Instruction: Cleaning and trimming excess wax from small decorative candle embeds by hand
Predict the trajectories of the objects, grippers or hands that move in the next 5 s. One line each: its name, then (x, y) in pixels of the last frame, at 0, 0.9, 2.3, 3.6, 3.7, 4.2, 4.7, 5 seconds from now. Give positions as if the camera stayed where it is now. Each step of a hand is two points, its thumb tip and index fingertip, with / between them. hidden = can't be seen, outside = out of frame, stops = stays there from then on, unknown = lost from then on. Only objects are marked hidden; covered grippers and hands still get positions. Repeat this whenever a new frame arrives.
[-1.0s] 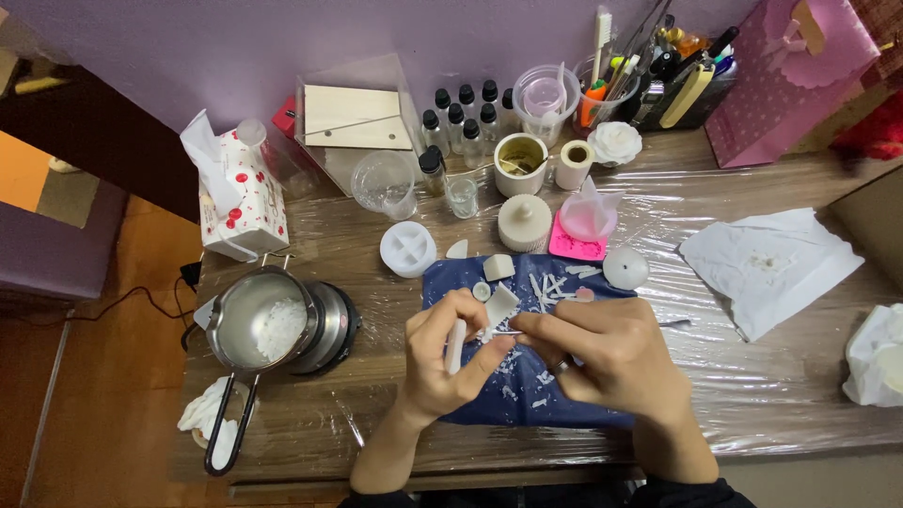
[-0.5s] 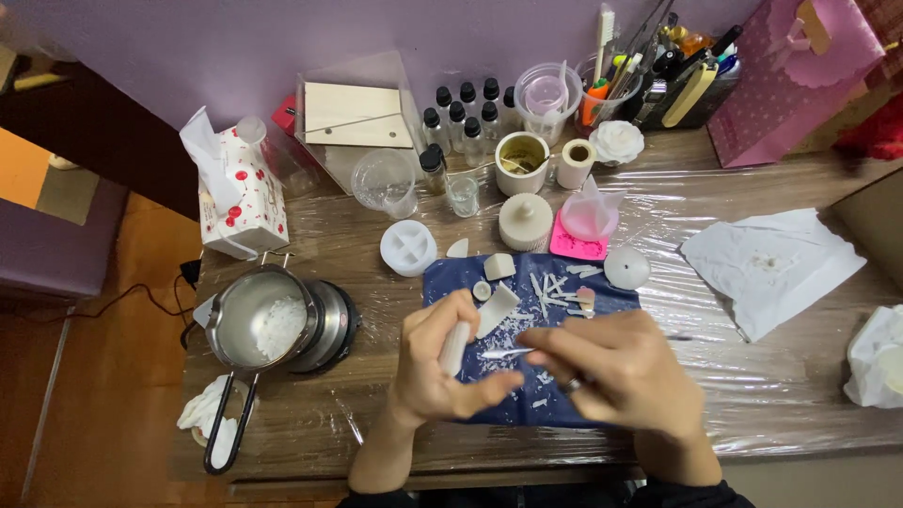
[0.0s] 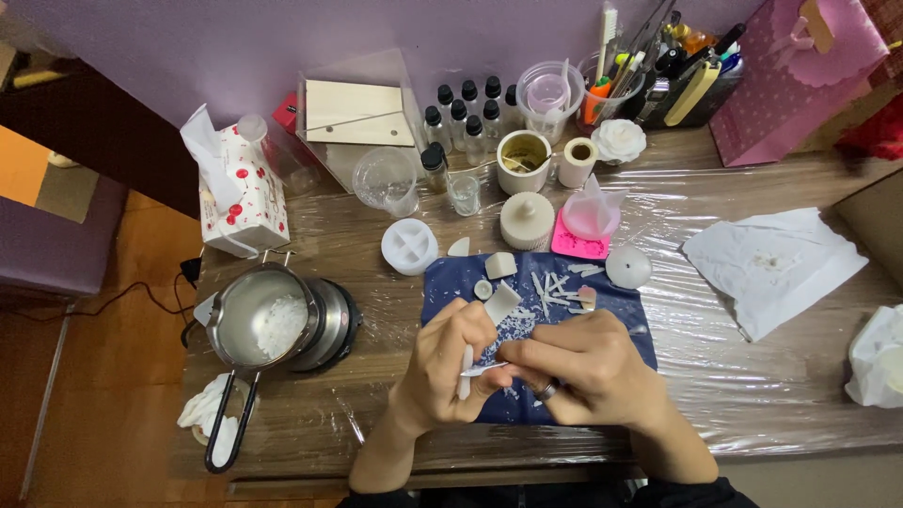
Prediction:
flat white wax piece: (466, 370) (469, 365) (466, 299) (465, 304) (470, 299) (474, 311) (482, 337) (475, 336)
thin metal carving tool: (553, 353) (562, 350) (596, 348) (582, 350) (582, 349) (578, 352) (587, 355) (588, 356)
left hand: (507, 377)/(481, 357) (508, 370)/(474, 354) (476, 309)/(485, 282) (488, 303)/(512, 286) (486, 301)/(506, 291) (518, 339)/(497, 315) (527, 361)/(507, 346) (519, 355)/(500, 340)
right hand: (527, 357)/(507, 359) (532, 357)/(512, 360) (561, 333)/(504, 305) (531, 345)/(512, 309) (530, 344)/(515, 310) (543, 353)/(507, 325) (566, 366)/(524, 343) (557, 367)/(528, 336)

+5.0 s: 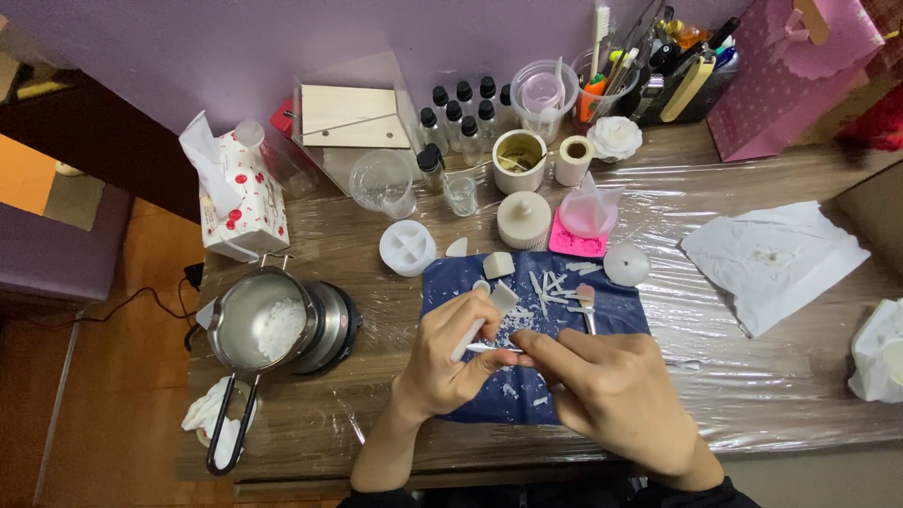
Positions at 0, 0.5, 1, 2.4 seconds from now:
flat white wax piece: (467, 337) (456, 336) (462, 297) (480, 367)
thin metal carving tool: (583, 356) (575, 356) (585, 338) (582, 392)
left hand: (510, 355)/(493, 341) (502, 338)/(485, 330) (472, 300)/(489, 287) (479, 345)/(487, 335)
right hand: (552, 367)/(522, 337) (558, 360)/(514, 330) (542, 328)/(524, 310) (514, 361)/(511, 367)

